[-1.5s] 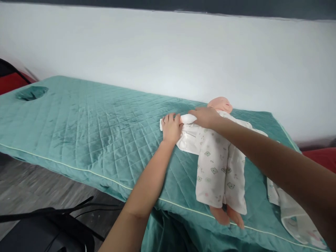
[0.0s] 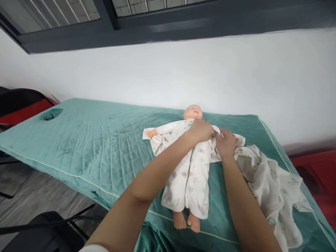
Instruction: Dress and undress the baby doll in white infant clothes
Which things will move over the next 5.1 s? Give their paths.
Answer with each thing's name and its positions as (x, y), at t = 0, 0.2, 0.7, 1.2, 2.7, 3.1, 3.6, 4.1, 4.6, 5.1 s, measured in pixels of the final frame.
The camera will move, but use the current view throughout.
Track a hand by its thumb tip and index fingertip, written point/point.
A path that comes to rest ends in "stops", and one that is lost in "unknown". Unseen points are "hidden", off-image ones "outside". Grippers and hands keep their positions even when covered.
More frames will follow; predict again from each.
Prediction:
baby doll: (190, 155) (190, 156) (185, 152) (184, 152) (181, 152) (178, 148) (180, 149) (183, 146) stops
white patterned baby pants: (189, 176) (189, 176) (189, 176) (189, 176) (189, 176) (180, 167) (182, 168) (183, 165) (185, 160) (185, 163)
white baby shirt: (216, 148) (217, 149) (215, 147) (216, 147) (202, 139) stops
left hand: (211, 136)/(209, 133) (211, 133)/(212, 131) (206, 130)/(209, 128) (212, 130)/(213, 127) (195, 124)/(196, 120) (170, 124)/(173, 122) (165, 126)/(165, 127) (169, 125)/(170, 124) (172, 125)/(174, 122) (171, 126)/(172, 128)
right hand: (218, 133)/(216, 130) (218, 133)/(217, 130) (220, 133)/(220, 131) (221, 132)/(221, 132) (205, 136)/(207, 128) (191, 139)/(192, 127) (199, 134)/(201, 133) (198, 133)/(198, 134) (201, 132)/(201, 132) (202, 132)/(204, 134)

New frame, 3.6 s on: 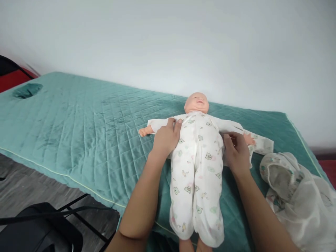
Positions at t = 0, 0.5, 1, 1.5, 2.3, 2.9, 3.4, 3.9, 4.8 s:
baby doll: (197, 153) (201, 150) stops
white patterned baby pants: (197, 175) (200, 171) (201, 166) (201, 169) (201, 170) (200, 170) (200, 172) (200, 176) (199, 181)
left hand: (180, 121)/(177, 122) (187, 121)/(185, 118) (190, 121)/(190, 116) (187, 121)/(188, 124) (209, 135)/(209, 117) (214, 118)/(206, 111) (213, 121)/(203, 117) (220, 131)/(209, 131) (194, 132)/(187, 144)
right hand: (224, 135)/(223, 133) (223, 134)/(220, 134) (228, 133)/(223, 132) (228, 133)/(228, 135) (230, 136)/(231, 138) (218, 138)/(223, 121) (217, 139)/(222, 122) (213, 141)/(223, 119) (214, 144)/(217, 144)

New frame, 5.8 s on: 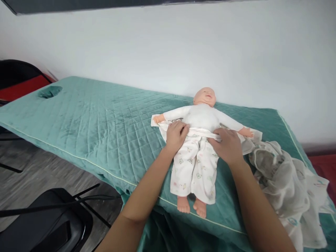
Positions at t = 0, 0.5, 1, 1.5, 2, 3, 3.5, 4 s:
baby doll: (200, 137) (200, 137) (200, 137) (200, 137) (200, 137) (200, 141) (201, 141) (201, 127)
white patterned baby pants: (195, 164) (196, 165) (195, 167) (195, 167) (195, 167) (196, 168) (196, 171) (198, 151)
left hand: (188, 125)/(186, 131) (186, 131)/(180, 143) (186, 131)/(183, 140) (185, 130)/(181, 140) (185, 130)/(179, 141) (185, 145)/(180, 154) (192, 157)/(186, 152) (193, 136)/(188, 134)
right hand: (211, 137)/(213, 136) (210, 136)/(214, 137) (210, 141)/(215, 145) (208, 148)/(214, 153) (208, 148)/(213, 151) (207, 149)/(216, 154) (211, 157)/(216, 165) (208, 138)/(211, 139)

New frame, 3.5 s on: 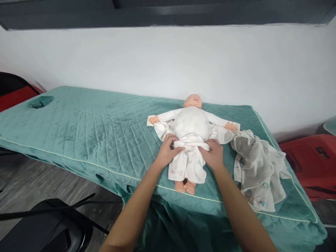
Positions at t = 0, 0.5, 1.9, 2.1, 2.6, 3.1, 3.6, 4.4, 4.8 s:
baby doll: (191, 134) (190, 122) stops
white patterned baby pants: (188, 158) (188, 142) (188, 147) (188, 147) (188, 149) (188, 152) stops
left hand: (184, 147)/(178, 143) (183, 130)/(179, 128) (183, 137)/(179, 137) (183, 137)/(178, 139) (182, 146)/(177, 149) (182, 146)/(178, 147) (182, 148)/(178, 149) (181, 154)/(178, 154) (181, 154)/(178, 154)
right hand: (199, 145)/(204, 151) (196, 131)/(198, 132) (195, 143)/(198, 145) (195, 142)/(198, 144) (197, 142)/(198, 143) (195, 153)/(196, 154) (195, 151)/(196, 150) stops

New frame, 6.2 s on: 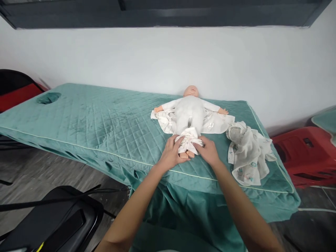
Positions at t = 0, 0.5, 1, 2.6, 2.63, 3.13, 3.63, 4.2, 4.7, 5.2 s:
baby doll: (190, 115) (190, 115) (190, 115) (190, 115) (190, 115) (191, 117) (188, 115) (144, 112) (139, 110) (133, 108)
white patterned baby pants: (188, 141) (189, 142) (188, 158) (163, 142) (164, 144) (164, 148) stops
white baby shirt: (210, 122) (210, 122) (210, 122) (210, 122) (210, 122) (210, 122) (210, 122) (210, 122) (210, 122) (191, 122)
left hand: (188, 161)/(184, 137) (187, 156)/(185, 135) (177, 162)/(183, 155) (161, 121)/(160, 117) (162, 125)/(162, 121) (183, 115)/(182, 114) (175, 107)/(182, 112) (129, 106)/(136, 109) unknown
right hand: (194, 143)/(195, 144) (191, 154)/(194, 145) (195, 163)/(195, 155) (169, 124)/(170, 124) (171, 125)/(171, 125) (194, 96)/(206, 90) (189, 91)/(198, 89) (146, 89)/(157, 88) unknown

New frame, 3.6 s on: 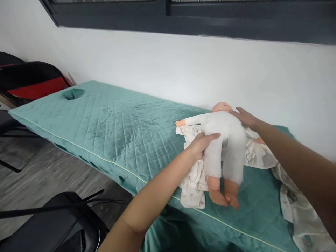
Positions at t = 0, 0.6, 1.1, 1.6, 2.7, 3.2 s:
baby doll: (223, 137) (171, 124) (166, 122) (161, 119) stops
white patterned baby pants: (194, 179) (194, 179) (194, 179) (198, 181) (276, 187) (216, 183)
white baby shirt: (255, 153) (255, 153) (255, 153) (225, 146) (247, 176) (225, 173)
left hand: (222, 132)/(222, 135) (162, 120)/(165, 122) unknown
right hand: (229, 110)/(236, 107) (180, 101)/(188, 99) unknown

